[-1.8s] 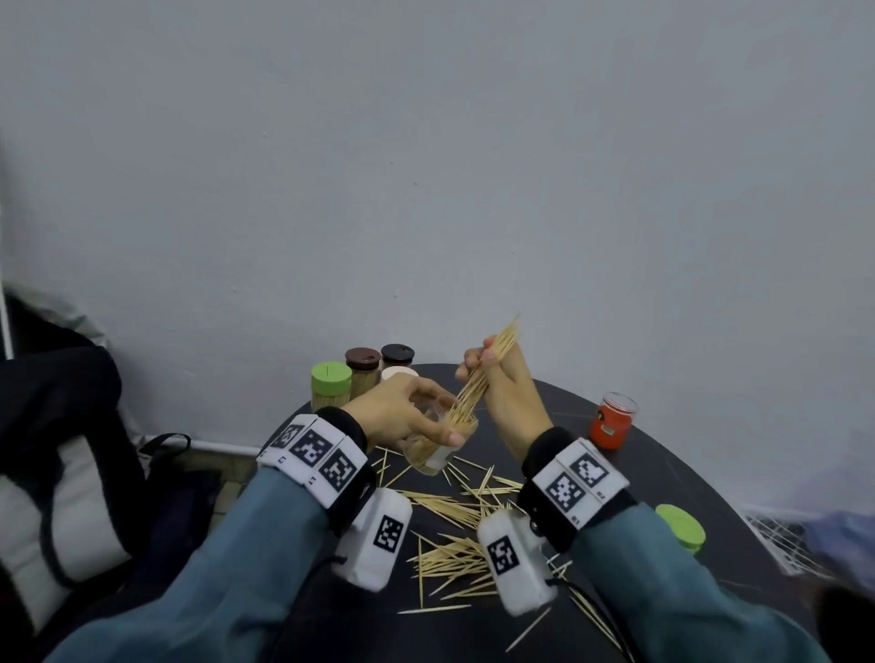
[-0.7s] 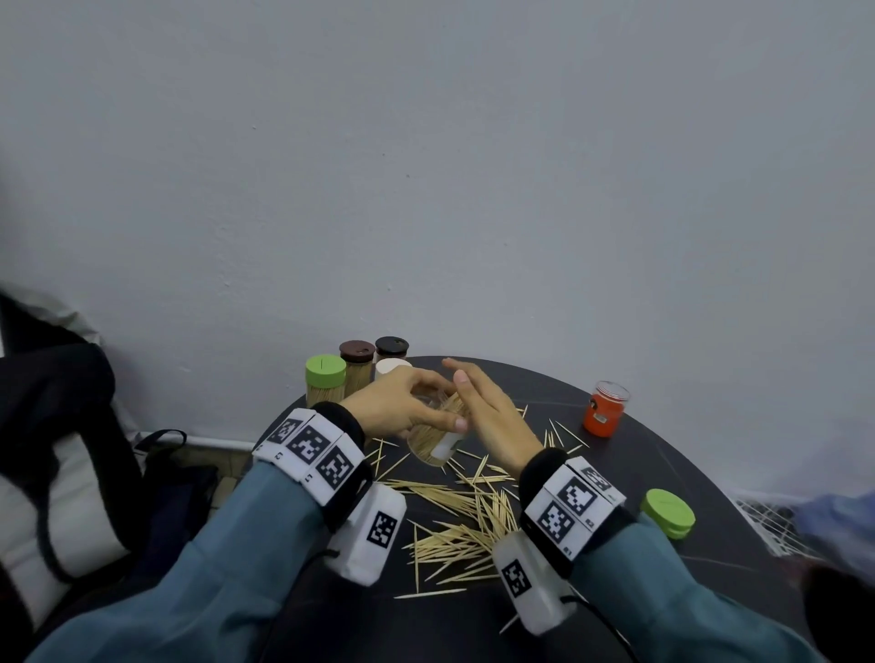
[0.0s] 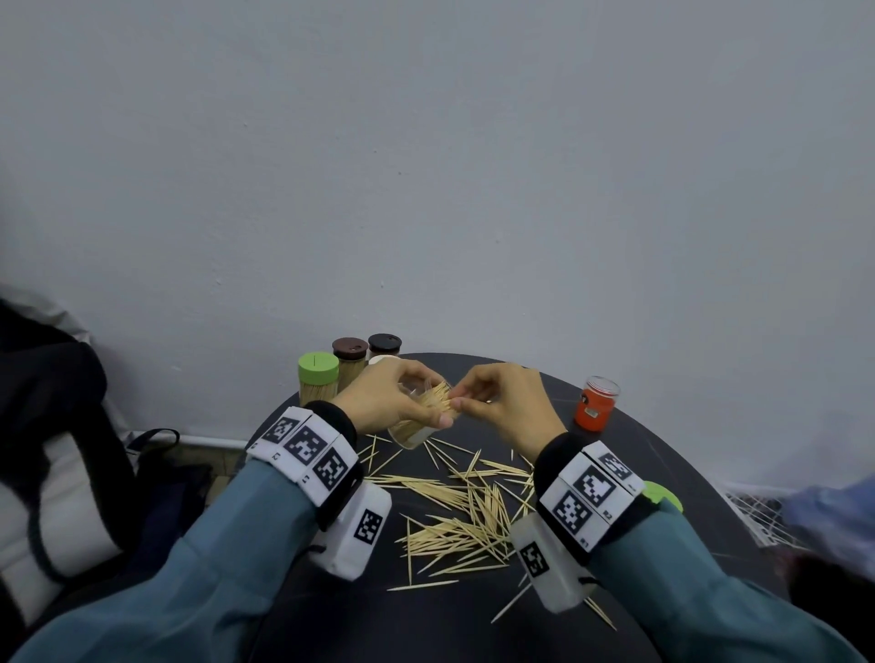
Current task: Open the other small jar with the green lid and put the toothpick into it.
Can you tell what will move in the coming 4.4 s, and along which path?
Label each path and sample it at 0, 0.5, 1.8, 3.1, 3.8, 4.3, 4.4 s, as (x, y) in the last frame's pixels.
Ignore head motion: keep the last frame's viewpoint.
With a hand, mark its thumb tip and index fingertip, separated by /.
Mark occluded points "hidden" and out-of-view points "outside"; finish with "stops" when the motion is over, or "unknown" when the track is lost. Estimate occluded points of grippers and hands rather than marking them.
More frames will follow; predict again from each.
clear plastic toothpick jar: (420, 418) (424, 419) (460, 415) (458, 413) (466, 419) (463, 429) (464, 426)
bunch of toothpicks: hidden hidden (542, 468) (514, 480) (531, 438) (500, 363) (489, 377)
left hand: (452, 421)/(450, 383) (457, 427)/(452, 389) (487, 413)/(480, 379) (487, 417)/(479, 381) (497, 421)/(489, 385) (493, 421)/(484, 393) (489, 416)/(482, 392)
right hand: (447, 400)/(448, 398) (449, 399)/(448, 397) (555, 484)/(540, 459) (509, 476)/(517, 460) (520, 427)/(518, 428) (512, 336)/(500, 342) (498, 349)/(484, 357)

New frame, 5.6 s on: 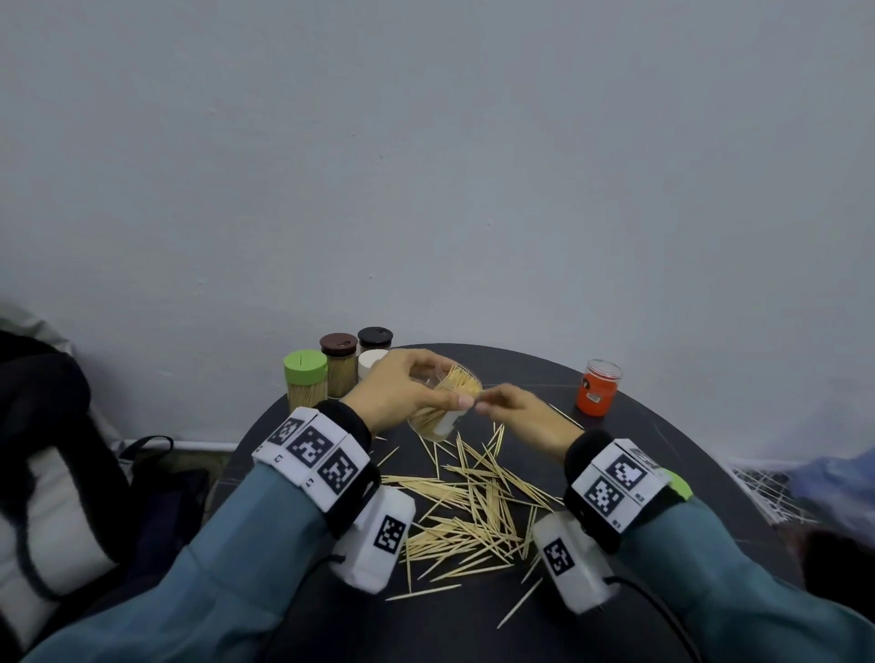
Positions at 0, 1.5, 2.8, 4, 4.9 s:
clear plastic toothpick jar: (444, 403) (427, 393) (434, 405) (442, 419) (434, 395)
bunch of toothpicks: hidden (427, 488) (511, 377) (463, 391) hidden
left hand: (471, 399)/(460, 365) (456, 389)/(439, 358) (463, 400)/(452, 369) (473, 407)/(466, 372) (462, 390)/(447, 359)
right hand: (471, 404)/(472, 393) (429, 487)/(432, 472) (508, 351)/(496, 366) (482, 351)/(454, 343) (529, 409)/(527, 400)

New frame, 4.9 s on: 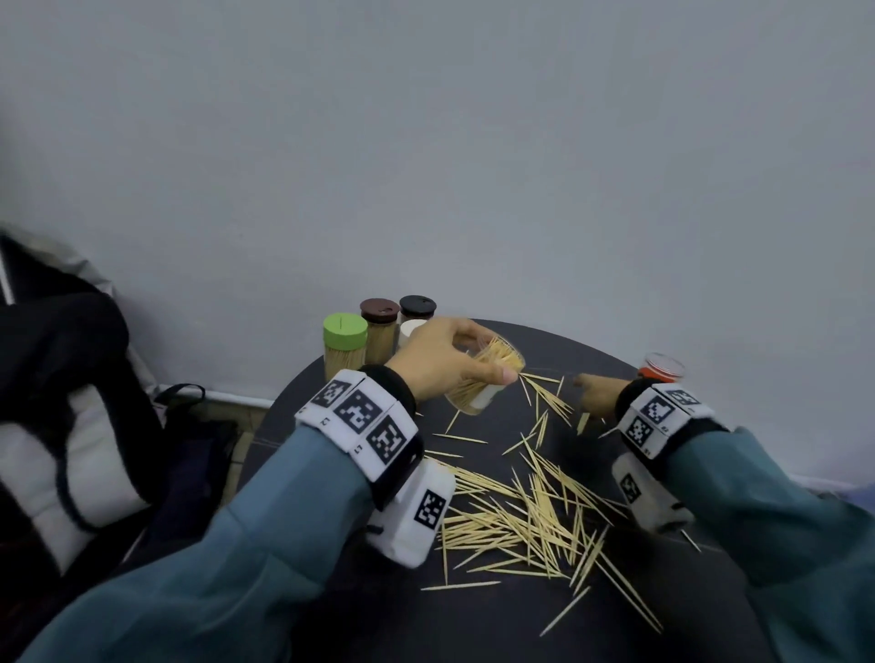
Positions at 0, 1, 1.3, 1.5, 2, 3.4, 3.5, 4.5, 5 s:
clear plastic toothpick jar: (484, 376) (477, 368) (476, 370) (475, 371) (471, 371) (470, 384) (470, 384) (483, 409) (490, 402)
small cluster of toothpicks: (550, 399) (550, 399) (550, 399) (543, 392) (529, 413) hidden hidden hidden hidden
bunch of toothpicks: hidden hidden hidden hidden hidden (509, 478) (510, 477) (576, 318) (513, 363)
left hand: (517, 374)/(500, 338) (506, 365)/(486, 332) (507, 368)/(486, 334) (504, 369)/(484, 335) (505, 372)/(485, 336) (505, 384)/(489, 343) (507, 385)/(490, 344) (519, 405)/(505, 370) (527, 387)/(518, 356)

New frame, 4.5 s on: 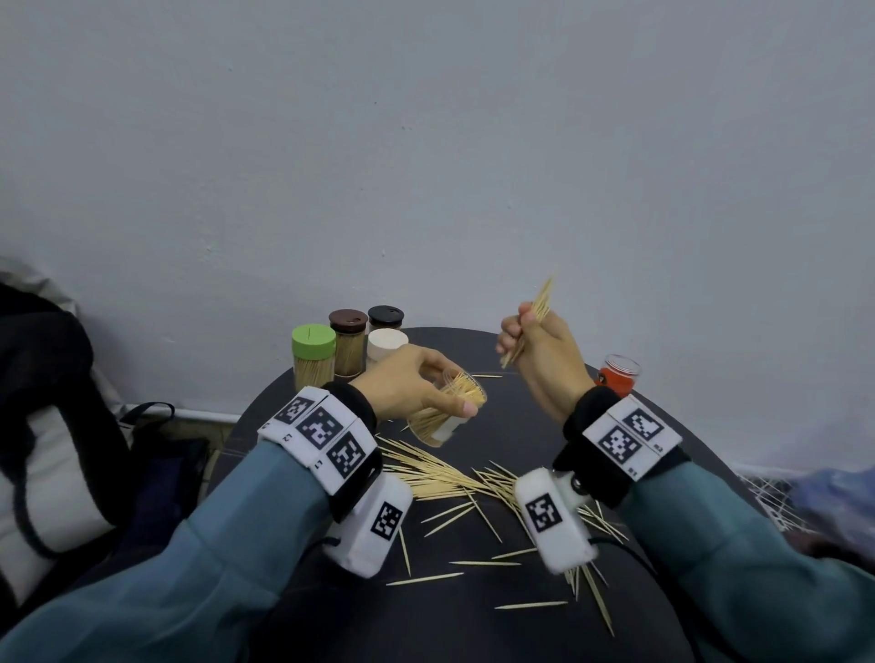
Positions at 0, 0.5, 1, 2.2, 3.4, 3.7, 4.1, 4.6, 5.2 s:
clear plastic toothpick jar: (446, 410) (451, 403) (445, 399) (435, 394) (370, 344) (388, 350) (379, 358) (368, 366) (381, 367)
bunch of toothpicks: (529, 321) (472, 365) (462, 370) hidden hidden hidden hidden hidden hidden
single toothpick: (487, 375) hidden hidden hidden (465, 379) (420, 414) hidden hidden hidden
bunch of toothpicks: (429, 472) (429, 472) (429, 472) (429, 472) (429, 472) (429, 472) (411, 465) (405, 458) (453, 419)
left hand: (478, 404)/(466, 373) (484, 387)/(477, 359) (477, 380)/(468, 355) (465, 372)/(455, 354) (392, 332)/(371, 302) (413, 340)/(390, 306) (406, 348)/(385, 316) (396, 357)/(376, 323) (411, 359)/(389, 323)
right hand: (525, 311)/(516, 312) (487, 324)/(454, 330) (478, 345)/(446, 340) (463, 354)/(447, 327) (478, 392)/(468, 370) (451, 425)/(415, 405) (413, 496)/(418, 445) (428, 465)/(423, 438) (454, 432)/(449, 442)

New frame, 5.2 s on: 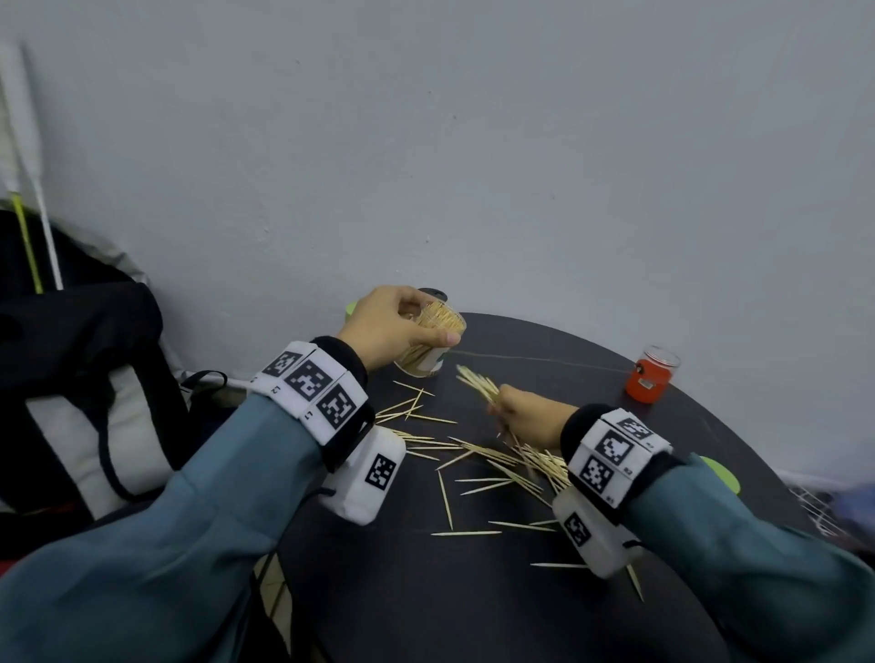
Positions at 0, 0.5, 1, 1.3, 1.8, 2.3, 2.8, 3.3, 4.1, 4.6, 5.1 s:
clear plastic toothpick jar: (429, 342) (488, 365) (491, 363) (492, 367) (496, 373) (496, 370) (490, 364) (488, 364) (491, 365) (497, 372) (500, 375)
bunch of toothpicks: (492, 396) (567, 288) (523, 322) (530, 324) (525, 343) (521, 344) hidden hidden hidden hidden hidden
left hand: (459, 335)/(437, 301) (523, 363)/(505, 331) (527, 347)/(515, 323) (529, 351)/(514, 326) (532, 358)/(515, 331) (533, 356)/(518, 332) (525, 349)/(509, 330) (522, 356)/(510, 333) (523, 358)/(511, 334) (531, 369)/(517, 341) (533, 373)/(520, 343)
right hand: (493, 408)/(487, 417) (571, 268)/(561, 268) (527, 294)/(499, 296) (527, 307)/(526, 304) (536, 293)/(518, 308) (539, 308)/(526, 322) (523, 317)/(505, 295) (515, 334)/(514, 329) (517, 329)/(518, 331) (524, 339)/(523, 337) (524, 342)/(523, 337)

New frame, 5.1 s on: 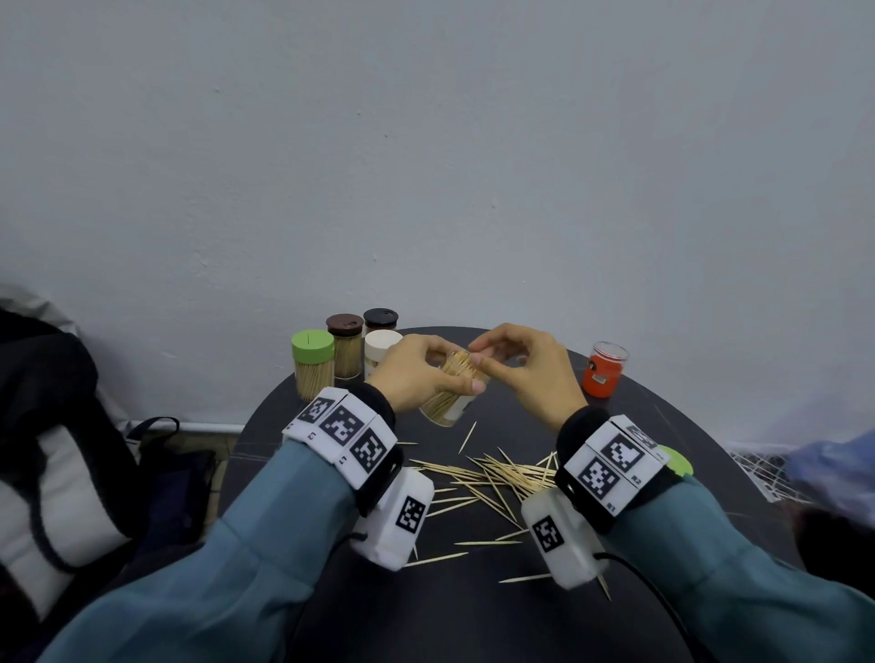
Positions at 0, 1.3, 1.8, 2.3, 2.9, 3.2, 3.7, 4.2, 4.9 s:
clear plastic toothpick jar: (453, 391) (482, 408) (480, 406) (476, 407) (474, 408) (472, 407) (467, 409) (465, 412) (465, 416)
bunch of toothpicks: hidden (540, 483) (521, 471) (513, 472) (522, 467) (524, 442) (540, 348) (497, 364) (483, 387)
left hand: (484, 385)/(470, 357) (510, 403)/(499, 368) (509, 402)/(498, 367) (506, 404)/(495, 370) (504, 405)/(493, 373) (502, 402)/(493, 372) (497, 400)/(484, 371) (496, 401)/(487, 370) (497, 405)/(488, 378)
right hand: (471, 356)/(470, 351) (535, 495)/(555, 442) (514, 492)/(523, 441) (510, 473)/(517, 460) (504, 464)/(511, 450) (507, 437)/(509, 434) (536, 330)/(534, 329) (490, 351)/(481, 355) (493, 352)/(482, 356)

